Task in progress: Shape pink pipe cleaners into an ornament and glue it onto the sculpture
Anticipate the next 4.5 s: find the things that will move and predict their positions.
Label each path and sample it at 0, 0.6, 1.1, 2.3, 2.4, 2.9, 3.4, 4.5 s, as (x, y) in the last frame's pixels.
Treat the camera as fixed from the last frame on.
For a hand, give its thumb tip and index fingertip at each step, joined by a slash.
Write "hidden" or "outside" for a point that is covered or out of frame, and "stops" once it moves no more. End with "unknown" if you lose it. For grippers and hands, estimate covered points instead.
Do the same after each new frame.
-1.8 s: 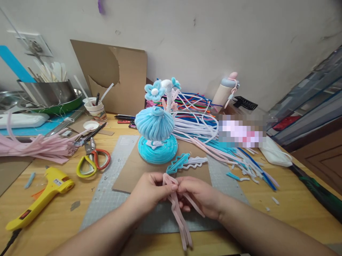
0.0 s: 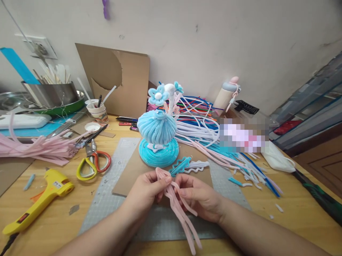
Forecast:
pink pipe cleaner ornament: (175, 203) (175, 201) (173, 201) (175, 201) (176, 202) (175, 202) (173, 199) (171, 193)
right hand: (179, 191)/(179, 190) (175, 186)/(178, 191) (174, 188)/(175, 190) (175, 189)/(176, 189) (175, 190)/(177, 189) (174, 189)/(177, 189) (179, 173)/(177, 185) (175, 182)/(175, 188)

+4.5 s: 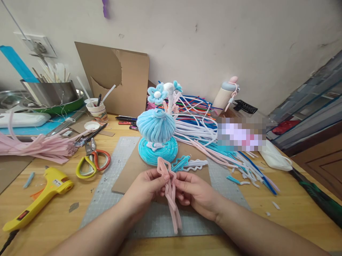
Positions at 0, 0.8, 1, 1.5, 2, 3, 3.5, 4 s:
left hand: (173, 175)/(174, 179) (174, 177)/(170, 185) (172, 173)/(169, 181) (172, 175)/(168, 183) (174, 177)/(171, 188) (172, 173)/(168, 185) (172, 173)/(166, 185) (174, 175)/(170, 189)
right hand: (174, 180)/(174, 186) (172, 186)/(168, 192) (172, 185)/(167, 191) (171, 187)/(167, 194) (172, 186)/(168, 190) (174, 187)/(169, 190) (171, 188)/(171, 194) (171, 187)/(168, 195)

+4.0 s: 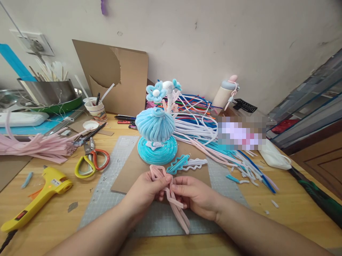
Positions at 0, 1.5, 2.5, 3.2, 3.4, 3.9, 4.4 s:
pink pipe cleaner ornament: (170, 194) (172, 197) (169, 189) (169, 190) (169, 189) (170, 184) (169, 184)
left hand: (173, 175)/(169, 188) (178, 184)/(173, 192) (169, 172)/(165, 183) (170, 173)/(166, 185) (169, 172)/(166, 183) (174, 178)/(171, 178) (174, 178)/(173, 179)
right hand: (170, 186)/(167, 194) (174, 192)/(166, 199) (176, 186)/(175, 186) (174, 190)/(175, 187) (174, 184)/(174, 184) (175, 173)/(177, 180) (172, 177)/(175, 183)

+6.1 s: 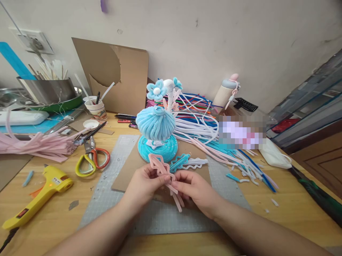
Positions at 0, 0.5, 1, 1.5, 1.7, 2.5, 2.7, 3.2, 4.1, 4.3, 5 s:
pink pipe cleaner ornament: (168, 178) (171, 174) (170, 174) (172, 173) (172, 173) (167, 168) (168, 167) (167, 169) (167, 168) stops
left hand: (173, 176)/(170, 172) (177, 181)/(175, 170) (176, 180)/(173, 179) (174, 176)/(167, 181) (174, 175)/(167, 182) (158, 158)/(158, 161) (158, 158)/(160, 160) (156, 157)/(158, 161) (162, 162)/(159, 169) (161, 162)/(158, 169) (156, 154)/(164, 155)
right hand: (171, 181)/(175, 187) (173, 178)/(174, 182) (173, 178)/(176, 182) (174, 178)/(177, 183) (172, 179)/(175, 182) (174, 177)/(174, 183) (178, 173)/(177, 179) (176, 177)/(181, 185) (182, 173)/(176, 176) (182, 172)/(179, 178) (178, 174)/(181, 178)

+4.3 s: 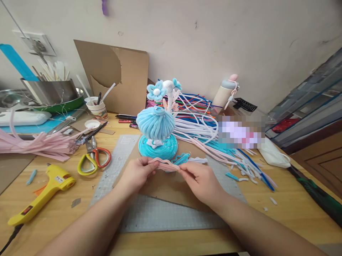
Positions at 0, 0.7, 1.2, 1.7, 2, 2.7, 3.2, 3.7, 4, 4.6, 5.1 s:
pink pipe cleaner ornament: (167, 166) (168, 165) (168, 165) (167, 166) (168, 169) (170, 174) (172, 177) (171, 178) (170, 170) (171, 170) (168, 169)
left hand: (161, 160)/(158, 168) (156, 153)/(164, 154) (155, 152)/(165, 157) (162, 160)/(163, 162) (163, 162)/(162, 169) (166, 163)/(166, 168) (166, 163)/(165, 169) (164, 162)/(166, 167) (174, 174)/(174, 170) (179, 182)/(175, 178) (177, 178)/(174, 178)
right hand: (181, 171)/(179, 176) (177, 173)/(180, 177) (176, 172)/(180, 178) (179, 173)/(178, 180) (178, 171)/(182, 180) (178, 175)/(179, 178) (176, 176)/(179, 178) (172, 180)/(176, 183) (173, 173)/(175, 178) (174, 173)/(176, 179) (174, 173)/(172, 180)

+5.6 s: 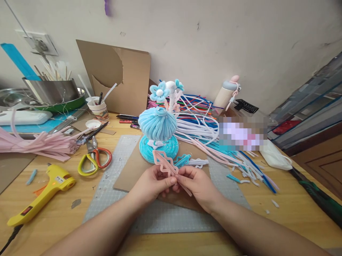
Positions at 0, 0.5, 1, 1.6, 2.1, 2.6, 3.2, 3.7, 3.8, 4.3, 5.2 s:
pink pipe cleaner ornament: (169, 169) (168, 169) (168, 171) (171, 176) (168, 172) (168, 173) (170, 166) (172, 166) (172, 166) (172, 164) (169, 167)
left hand: (178, 176)/(175, 178) (173, 170)/(174, 172) (171, 169)/(169, 172) (170, 173)/(167, 174) (176, 177)/(175, 178) (174, 175)/(168, 175) (164, 162)/(164, 165) (166, 166)/(163, 167) (166, 166)/(163, 168) (166, 163)/(163, 166) (165, 164)/(163, 164)
right hand: (174, 175)/(176, 179) (176, 179)/(179, 188) (177, 178)/(182, 188) (176, 178)/(176, 188) (175, 180)/(177, 191) (174, 181)/(178, 192) (181, 171)/(177, 174) (185, 168)/(179, 167) (185, 168)/(179, 167) (186, 167)/(180, 166) (182, 172)/(177, 172)

